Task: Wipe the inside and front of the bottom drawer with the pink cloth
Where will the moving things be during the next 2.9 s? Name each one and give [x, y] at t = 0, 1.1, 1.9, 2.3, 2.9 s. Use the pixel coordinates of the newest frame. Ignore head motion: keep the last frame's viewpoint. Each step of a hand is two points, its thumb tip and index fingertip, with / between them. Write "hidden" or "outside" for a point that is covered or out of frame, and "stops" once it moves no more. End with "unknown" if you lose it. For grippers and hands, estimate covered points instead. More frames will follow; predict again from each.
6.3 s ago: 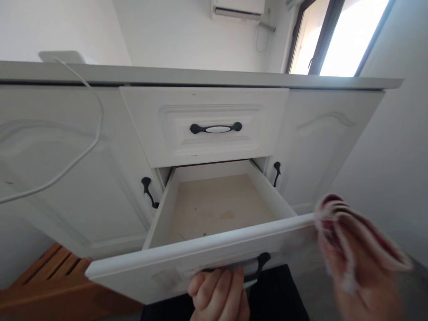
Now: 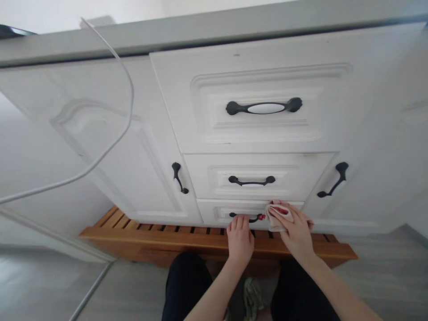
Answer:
pink cloth: [284, 215] [297, 231] [305, 248] [306, 250] [307, 252]
white drawer with black handle: [247, 215] [249, 233] [250, 246] [250, 248] [251, 253]
left hand: [246, 232]/[249, 218] [249, 257]/[253, 242] [251, 273]/[254, 256] [251, 276]/[254, 258] [252, 284]/[255, 264]
right hand: [283, 221]/[270, 209] [288, 231]/[280, 221] [290, 247]/[284, 238] [292, 249]/[285, 239] [298, 252]/[286, 242]

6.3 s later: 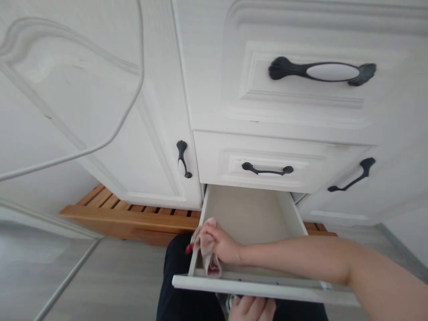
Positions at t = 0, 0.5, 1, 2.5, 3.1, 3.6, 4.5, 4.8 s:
pink cloth: [207, 247] [214, 192] hidden [216, 197] [221, 247] [211, 195] [232, 206] [259, 250]
right hand: [204, 241]/[201, 240] [210, 196]/[212, 196] unknown

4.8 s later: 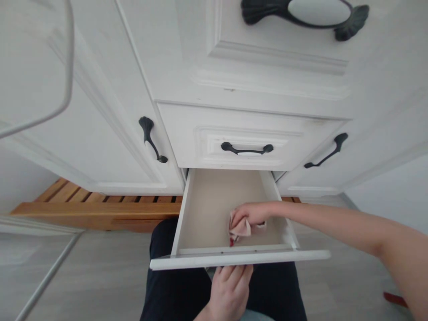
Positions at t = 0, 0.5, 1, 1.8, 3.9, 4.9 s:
pink cloth: [241, 226] [251, 188] [230, 213] [214, 232] [243, 261] [310, 240]
white drawer with black handle: [235, 257] [235, 254] [241, 251] [234, 255] [233, 246] [235, 223]
left hand: [245, 277]/[254, 264] [243, 277]/[252, 263] [245, 281]/[252, 265] [244, 278]/[253, 264] [241, 276]/[249, 269] [241, 251]/[250, 237]
right hand: [242, 221]/[231, 225] [242, 196]/[244, 190] [236, 215]/[223, 209] [220, 236]/[217, 245] [256, 279]/[259, 281] [289, 244]/[307, 225]

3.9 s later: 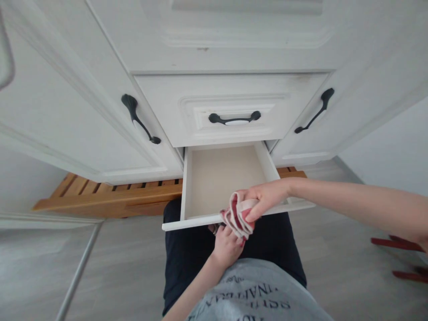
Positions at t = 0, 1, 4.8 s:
pink cloth: [238, 214] [298, 194] [268, 158]
white drawer with black handle: [234, 212] [235, 194] [229, 160]
left hand: [242, 232]/[248, 226] [240, 213]/[247, 201] [222, 227]/[226, 227]
right hand: [248, 224]/[253, 226] [280, 200]/[295, 183] [267, 162]/[256, 159]

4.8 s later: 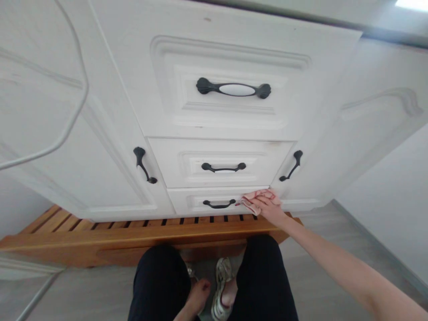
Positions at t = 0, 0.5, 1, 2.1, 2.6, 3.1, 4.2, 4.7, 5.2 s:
pink cloth: [259, 201] [259, 204] [242, 252] hidden hidden [339, 303] [269, 248] [242, 241] [246, 251]
left hand: [208, 289]/[213, 289] [206, 291]/[212, 288] [212, 267]/[214, 262] [214, 286]/[216, 287] [214, 288]/[218, 289] [228, 285]/[229, 286] [235, 226]/[232, 230] [244, 229]/[248, 232] unknown
right hand: [258, 205]/[248, 202] [254, 211]/[249, 204] [252, 235]/[231, 233] unknown

